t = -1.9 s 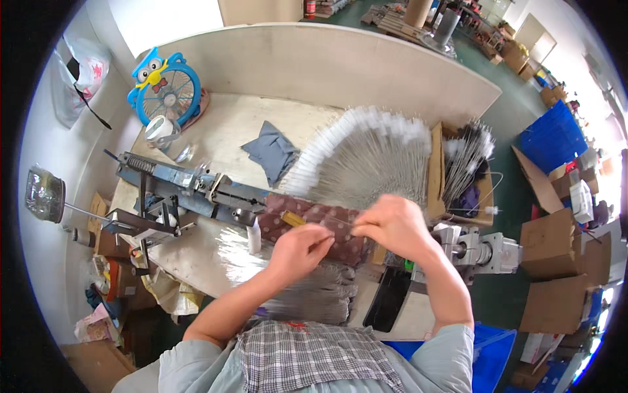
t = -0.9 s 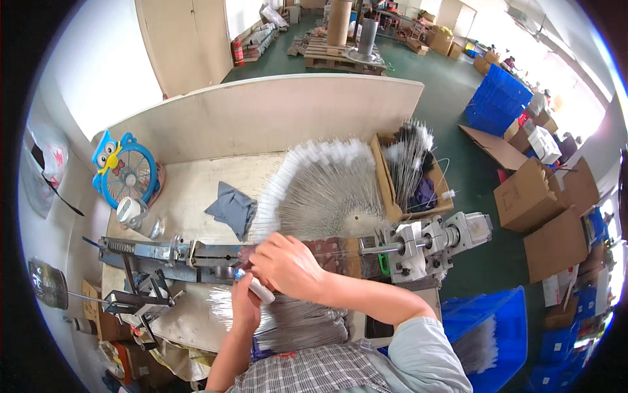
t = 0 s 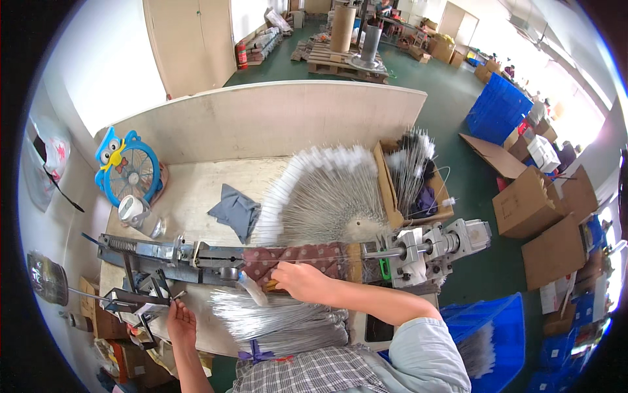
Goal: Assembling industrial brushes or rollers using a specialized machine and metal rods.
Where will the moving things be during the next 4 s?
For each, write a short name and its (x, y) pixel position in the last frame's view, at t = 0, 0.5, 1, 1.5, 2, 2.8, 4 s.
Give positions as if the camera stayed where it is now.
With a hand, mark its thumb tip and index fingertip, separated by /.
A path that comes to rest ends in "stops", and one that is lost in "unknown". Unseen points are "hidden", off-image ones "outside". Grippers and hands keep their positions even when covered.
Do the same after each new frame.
small yellow bristle comb: (272, 285) (301, 253) (300, 266) (275, 261) (274, 262) (263, 254) (270, 252)
white bristle tuft: hidden (283, 268) (271, 258) (268, 257) (265, 260) (265, 258) (270, 257)
left hand: (170, 301)/(175, 301) (276, 276)/(283, 278) (271, 266)/(278, 266) (258, 265)/(273, 268) (252, 266)/(263, 265) (256, 266)/(260, 261) (241, 265)/(259, 259)
right hand: (279, 289)/(280, 281) (311, 256)/(310, 246) (313, 263)/(309, 255) (273, 258)/(274, 256) (269, 266)/(265, 251) (274, 268)/(265, 255) (284, 266)/(283, 252)

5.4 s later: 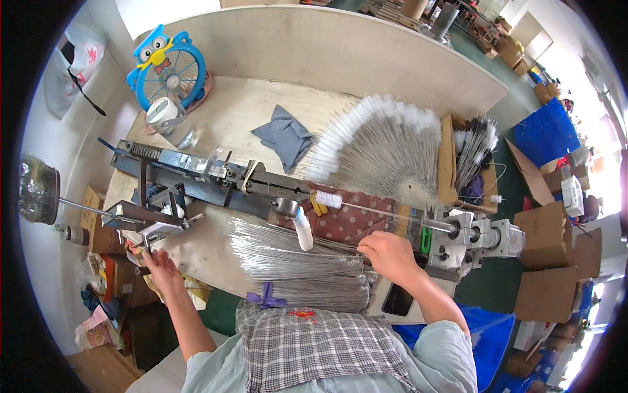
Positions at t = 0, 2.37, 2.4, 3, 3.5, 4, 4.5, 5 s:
small yellow bristle comb: (319, 205) (319, 205) (319, 206) hidden hidden (314, 220) (334, 217) (367, 204)
white wrapped clamp lever: (303, 229) (303, 229) (303, 229) (305, 228) (289, 220) (296, 226) stops
thin metal brush wire: hidden (431, 222) (427, 225) (434, 225) (417, 217) (371, 207) stops
left hand: (143, 251)/(154, 250) (300, 225)/(311, 236) (282, 222)/(298, 239) (302, 219)/(294, 233) (299, 231)/(294, 226) (187, 216)/(199, 222) (192, 226)/(195, 229) (341, 209)/(346, 211)
right hand: (362, 248)/(364, 249) (313, 195)/(313, 194) (306, 194)/(306, 193) (309, 194)/(310, 194) (310, 208)/(312, 186) (317, 224)/(318, 214) (347, 223)/(343, 210) (377, 210)/(376, 199)

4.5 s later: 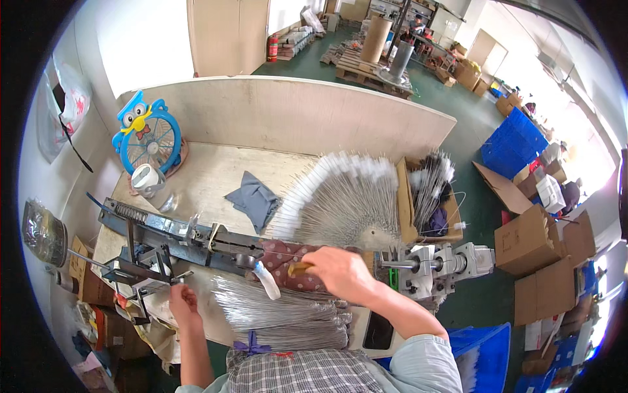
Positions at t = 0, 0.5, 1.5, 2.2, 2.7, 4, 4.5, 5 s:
small yellow bristle comb: (298, 268) (325, 254) (292, 255) (287, 252) (286, 250) (291, 248) (283, 259) (283, 259)
white bristle tuft: hidden (313, 253) (276, 254) (276, 252) (279, 253) (282, 254) (288, 253) (288, 253)
left hand: (179, 283)/(181, 286) (307, 261)/(312, 262) (269, 251)/(289, 257) (278, 257)/(279, 255) (276, 257)/(280, 255) (252, 256)/(279, 252) (259, 261)/(281, 255) (124, 306)/(131, 305)
right hand: (312, 272)/(307, 261) (339, 258)/(337, 248) (289, 253)/(291, 251) (295, 261)/(290, 250) (291, 261)/(286, 247) (311, 262)/(311, 252) (317, 268)/(316, 259) (332, 300)/(334, 298)

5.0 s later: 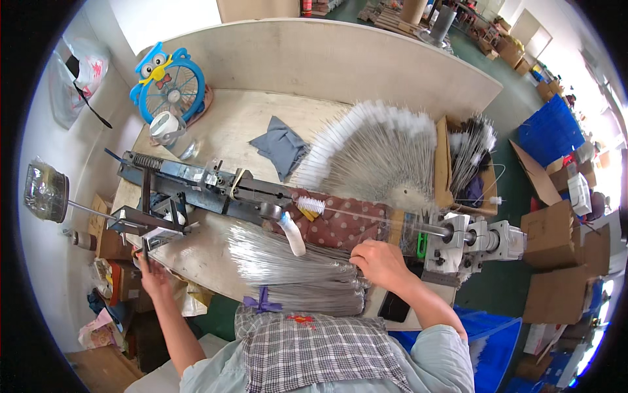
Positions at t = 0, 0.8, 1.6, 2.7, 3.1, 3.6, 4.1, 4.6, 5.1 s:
small yellow bristle comb: (307, 212) (307, 212) (307, 212) (307, 212) (307, 212) (310, 224) (312, 235) (352, 206) (325, 199)
white wrapped clamp lever: (292, 234) (297, 238) (245, 224) (298, 236) (292, 234) (285, 230) stops
thin metal brush wire: (358, 215) (358, 215) (396, 225) hidden hidden hidden hidden hidden hidden
thin metal brush wire: hidden hidden (375, 158) (361, 209) (324, 205) stops
white bristle tuft: hidden hidden hidden hidden hidden hidden hidden (333, 207) (302, 200)
left hand: (138, 258)/(146, 256) (300, 232)/(303, 229) (375, 233)/(376, 227) (287, 222)/(292, 240) (294, 223)/(299, 225) (247, 222)/(248, 222) (196, 230)/(200, 231) (329, 214)/(336, 215) (300, 208)/(307, 208)
right hand: (354, 261)/(356, 259) (373, 262)/(371, 257) (424, 206)/(420, 195) (291, 202)/(295, 200) (320, 214)/(321, 206) (314, 232)/(314, 221) (321, 239)/(319, 228) (363, 212)/(364, 201) (333, 205)/(336, 196)

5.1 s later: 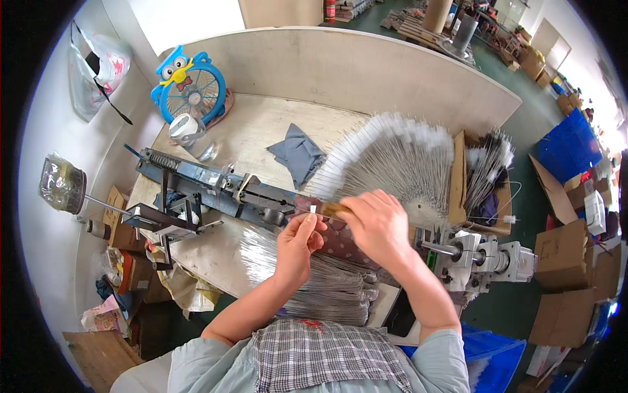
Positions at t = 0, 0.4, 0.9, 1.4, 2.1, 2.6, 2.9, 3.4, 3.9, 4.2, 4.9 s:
small yellow bristle comb: (335, 210) (322, 217) (320, 217) (314, 209) (315, 205) (314, 204) (316, 204) (316, 221) stops
left hand: (310, 218)/(318, 218) (309, 214)/(325, 221) (300, 214)/(313, 216) (309, 216)/(312, 216) (311, 218)/(315, 212) (305, 215)/(311, 213) (308, 216)/(313, 210) (278, 213)/(312, 215) (267, 238)/(276, 231) (152, 248)/(161, 250) (307, 240)/(313, 239)
right hand: (342, 217)/(345, 209) (326, 209)/(327, 206) (320, 221)/(322, 202) (328, 225)/(325, 210) (327, 225)/(324, 209) (325, 223)/(322, 209) (325, 223)/(325, 209) (344, 238)/(345, 227) (364, 262)/(363, 253) (367, 272)/(367, 266) (379, 274)/(374, 265)

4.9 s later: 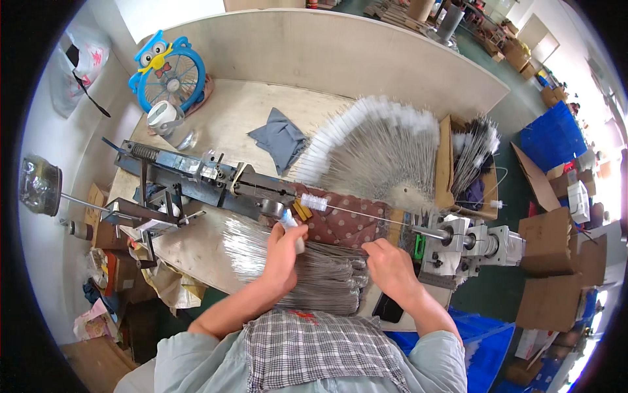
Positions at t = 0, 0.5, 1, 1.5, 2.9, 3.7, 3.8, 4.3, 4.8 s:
small yellow bristle comb: (302, 208) (302, 208) (302, 208) (302, 208) (309, 226) (343, 207) (352, 219) (314, 194) (314, 203)
white wrapped clamp lever: (293, 232) (240, 213) (240, 213) (240, 213) (240, 213) (240, 213) (240, 213) hidden hidden
thin metal brush wire: hidden (419, 168) (376, 178) (383, 217) (315, 200) (315, 200) (315, 200) hidden hidden
white bristle tuft: hidden hidden hidden hidden hidden (330, 203) (339, 206) (304, 196) (303, 197)
left hand: (298, 228)/(303, 226) (287, 241)/(303, 258) (371, 201)/(375, 195) (271, 235)/(274, 232) (195, 219)/(203, 223) (324, 214)/(331, 216) (334, 212)/(340, 213) (300, 201)/(307, 205) (280, 196)/(305, 197)
right hand: (371, 260)/(366, 251) (451, 218)/(449, 208) (404, 213)/(405, 208) (303, 203)/(306, 198) (310, 231)/(315, 224) (356, 211)/(355, 201) (362, 220)/(361, 208) (317, 196)/(318, 190) (307, 208)/(311, 191)

